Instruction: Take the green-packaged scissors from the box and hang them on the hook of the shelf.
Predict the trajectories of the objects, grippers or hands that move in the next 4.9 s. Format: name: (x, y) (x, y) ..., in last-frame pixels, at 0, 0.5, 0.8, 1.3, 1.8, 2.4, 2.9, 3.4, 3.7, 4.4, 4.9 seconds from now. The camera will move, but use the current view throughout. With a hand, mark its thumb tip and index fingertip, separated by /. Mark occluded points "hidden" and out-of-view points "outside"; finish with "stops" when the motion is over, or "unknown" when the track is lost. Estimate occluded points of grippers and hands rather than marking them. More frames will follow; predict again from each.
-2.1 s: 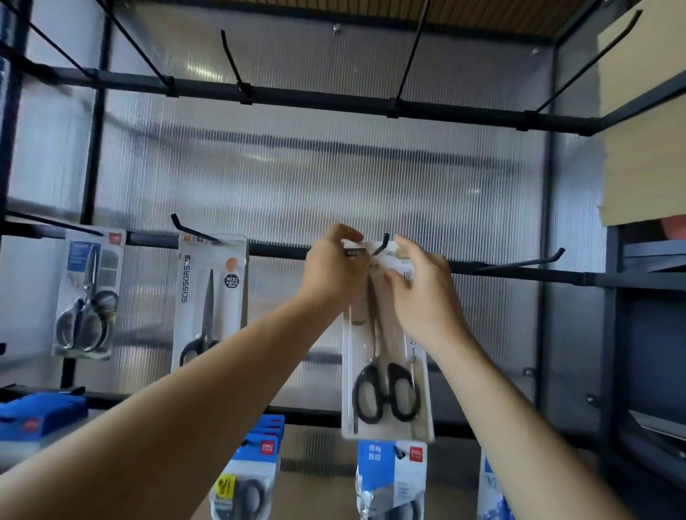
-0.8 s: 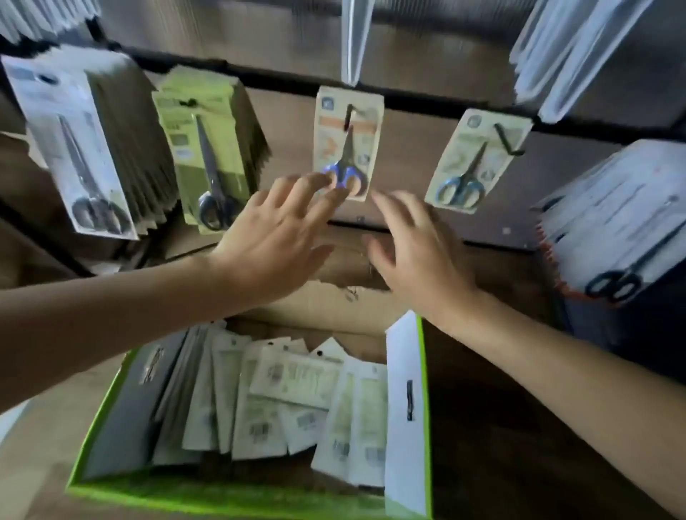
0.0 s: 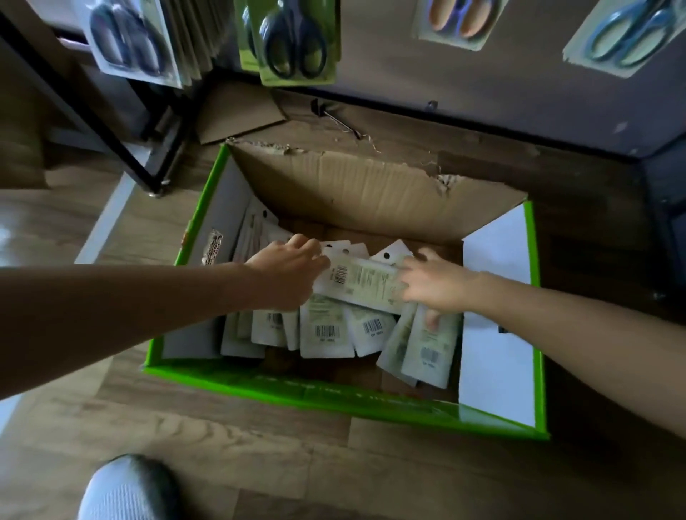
stack of green-packaged scissors: (381, 311) (378, 291) (403, 297) (388, 291) (364, 297) (341, 288) (359, 291) (393, 311) (371, 319) (402, 292) (422, 250)
green-packaged scissors: hidden hidden hidden hidden hidden hidden hidden hidden hidden (351, 292) (372, 258)
left hand: (315, 279)/(330, 254) (310, 268)/(321, 247) (334, 270)/(350, 245) (308, 267)/(315, 249) (291, 287)/(289, 299) (323, 288)/(319, 285) (320, 276)/(309, 271) (320, 275)/(329, 269) (340, 316)/(344, 314) (341, 297)/(344, 305) (340, 207)/(347, 230)
right hand: (423, 326)/(402, 296) (370, 292)/(379, 248) (390, 290)/(415, 272) (378, 279)/(388, 269) (352, 282)/(375, 271) (342, 277)/(357, 261) (356, 274)/(376, 266) (383, 296)/(398, 288) (352, 315)/(378, 287) (398, 289)/(404, 259) (419, 248)/(433, 211)

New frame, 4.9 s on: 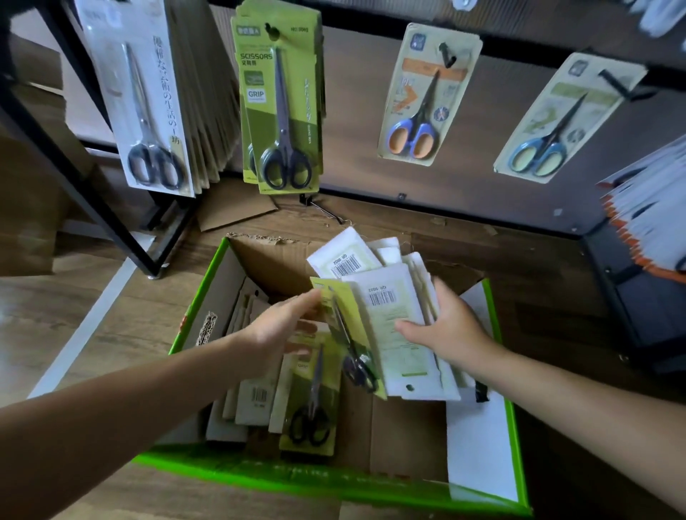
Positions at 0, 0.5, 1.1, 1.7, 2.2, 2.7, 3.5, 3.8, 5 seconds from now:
stack of green-packaged scissors: (394, 327) (386, 315) (325, 328) (346, 293) (382, 240) (290, 261) (235, 242) (237, 221) (235, 271)
green-packaged scissors: hidden hidden (316, 317) (346, 281) (388, 212) (288, 228) (242, 202) (245, 174) (257, 192)
green-packaged scissors: (349, 338) (316, 363) (316, 363) (316, 363) (316, 363) hidden hidden hidden hidden
left hand: (323, 290)/(329, 309) (298, 302)/(308, 311) (342, 290)/(356, 314) (361, 269)/(343, 255) (364, 169)/(369, 202) (253, 204)/(305, 220) (209, 200)/(231, 204) (210, 183)/(233, 188) (213, 232)/(229, 243)
right hand: (393, 324)/(403, 292) (386, 313)/(396, 280) (368, 290)/(352, 291) (342, 275)/(360, 231) (376, 218)/(378, 176) (270, 225)/(293, 193) (258, 237)/(281, 190) (274, 203)/(275, 153) (285, 140)/(282, 108)

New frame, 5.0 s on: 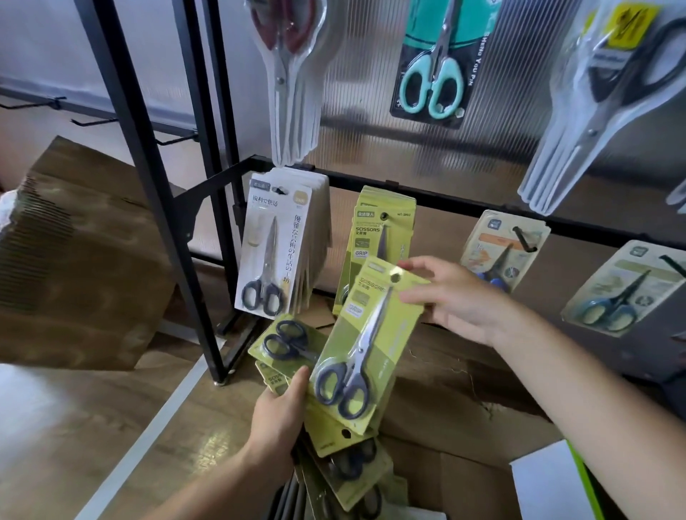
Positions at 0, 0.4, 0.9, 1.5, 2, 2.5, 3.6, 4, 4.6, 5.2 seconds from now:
stack of green-packaged scissors: (327, 407) (330, 379) (315, 358) (335, 357) (344, 362) (355, 388) (356, 370) (349, 369) (340, 354) (331, 350)
green-packaged scissors: (367, 343) (393, 280) (382, 273) (377, 257) (375, 260) hidden hidden hidden hidden hidden
green-packaged scissors: (316, 370) (330, 355) (315, 336) (340, 324) (341, 312) (349, 265) (373, 252) (380, 237) stops
green-packaged scissors: hidden (337, 400) (319, 384) (334, 367) (347, 356) (360, 377) (360, 346) (356, 338) (379, 301) (375, 317)
left hand: (313, 368)/(322, 376) (314, 353)/(326, 368) (298, 334)/(312, 338) (323, 317)/(332, 323) (323, 313)/(336, 319) (349, 349)/(353, 357) (353, 322)/(360, 332) (344, 319)/(353, 325) (327, 283)/(345, 295) (322, 287)/(333, 294)
right hand: (394, 301)/(389, 272) (400, 241)/(409, 224) (388, 243)/(397, 243) (385, 229)/(405, 235) (370, 320)/(388, 332) (398, 230)/(410, 211) (382, 227)/(390, 204) (353, 316)/(377, 303) (366, 287)/(397, 225) (369, 306)/(370, 252)

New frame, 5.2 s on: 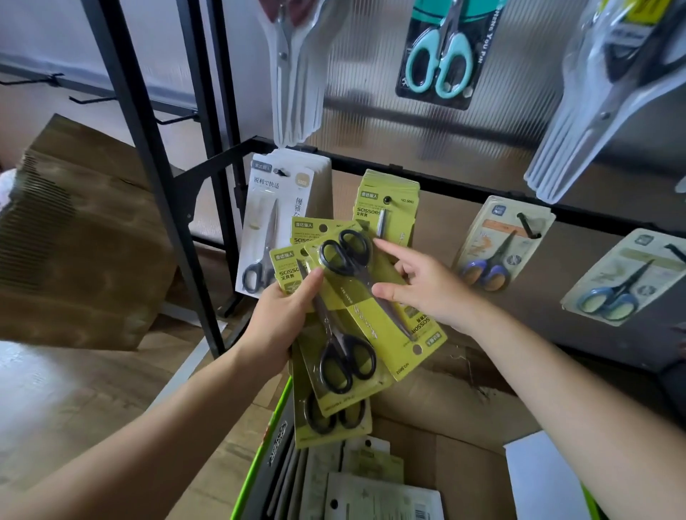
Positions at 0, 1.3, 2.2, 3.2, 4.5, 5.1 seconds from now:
stack of green-packaged scissors: (330, 332) (314, 411) (343, 385) (321, 330) (329, 329) (344, 310)
green-packaged scissors: (375, 300) (361, 261) (367, 251) (382, 201) hidden hidden
green-packaged scissors: hidden hidden (342, 385) (375, 284) (379, 251) (386, 229)
green-packaged scissors: hidden hidden hidden (331, 356) (331, 345) (351, 332)
left hand: (322, 270)/(334, 277) (334, 338)/(334, 357) (354, 313)/(367, 330) (308, 279)/(317, 276) (313, 267)/(326, 269) (335, 255)/(342, 258)
right hand: (369, 290)/(371, 236) (400, 205)/(393, 186) (391, 214)/(389, 178) (373, 275)/(395, 242) (370, 262)/(405, 222) (381, 253)/(389, 233)

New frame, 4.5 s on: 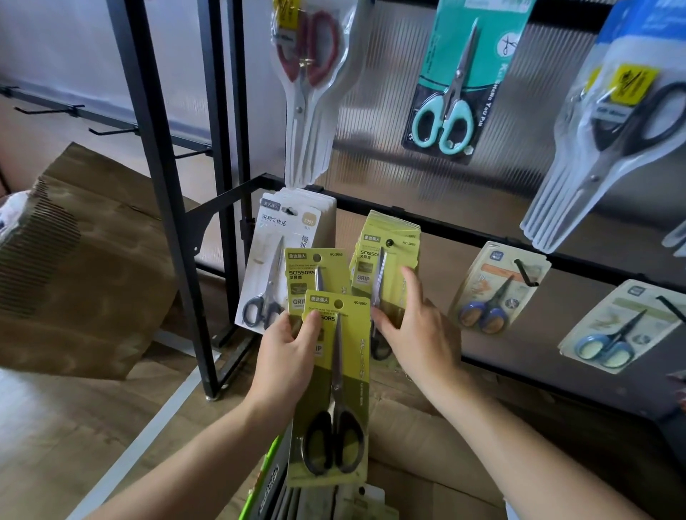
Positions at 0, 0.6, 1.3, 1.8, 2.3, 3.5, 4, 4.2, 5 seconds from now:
stack of green-packaged scissors: (330, 370) (345, 350) (297, 295) (353, 315) (369, 299) (367, 311) stops
green-packaged scissors: (382, 292) (389, 271) hidden hidden hidden hidden hidden hidden hidden
green-packaged scissors: (332, 388) (352, 375) (381, 304) (388, 299) hidden hidden hidden hidden hidden
left hand: (317, 307)/(329, 309) (339, 296)/(346, 299) (289, 274)/(302, 283) (349, 294)/(358, 306) (365, 280)/(366, 300) (371, 298)/(360, 258) (399, 481)/(408, 446) outside/(389, 498) outside
right hand: (373, 302)/(408, 264) (384, 295)/(392, 275) (391, 255)/(406, 234) (400, 258)/(408, 238) (398, 253)/(409, 238) (395, 283)/(409, 244) (434, 498)/(426, 453) outside outside

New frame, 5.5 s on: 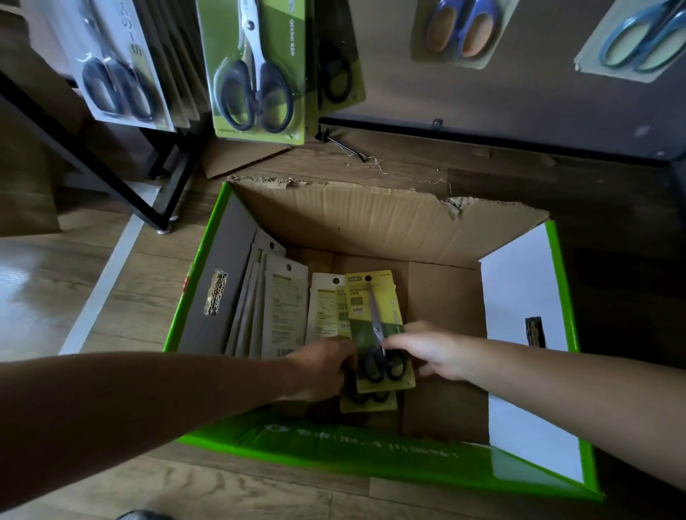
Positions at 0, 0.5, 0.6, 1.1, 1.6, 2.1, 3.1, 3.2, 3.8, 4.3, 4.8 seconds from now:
green-packaged scissors: (377, 330) (361, 314) (359, 309) (355, 302) (368, 318) (396, 313) (371, 302) (372, 300) (374, 308) (368, 304) (389, 283)
bunch of green-packaged scissors: (270, 306) (270, 306) (270, 306) (268, 328) (297, 330) (310, 332) (322, 333) (325, 330) (358, 352) (347, 362) (366, 343)
left hand: (345, 372)/(357, 369) (286, 345)/(287, 308) (288, 333)/(282, 299) (275, 296)/(263, 293) (286, 330)/(279, 320) (305, 346)/(290, 340) (338, 324)/(336, 323) (341, 323)/(343, 316) (344, 321)/(356, 333) (341, 329)/(353, 338) (344, 312)/(320, 284)
right hand: (381, 345)/(388, 341) (349, 327)/(361, 322) (344, 320)/(359, 317) (334, 312)/(346, 304) (357, 328)/(365, 325) (394, 322)/(385, 319) (379, 300)/(385, 295) (373, 293)/(380, 287) (380, 307)/(380, 307) (372, 300)/(374, 305) (398, 282)/(394, 287)

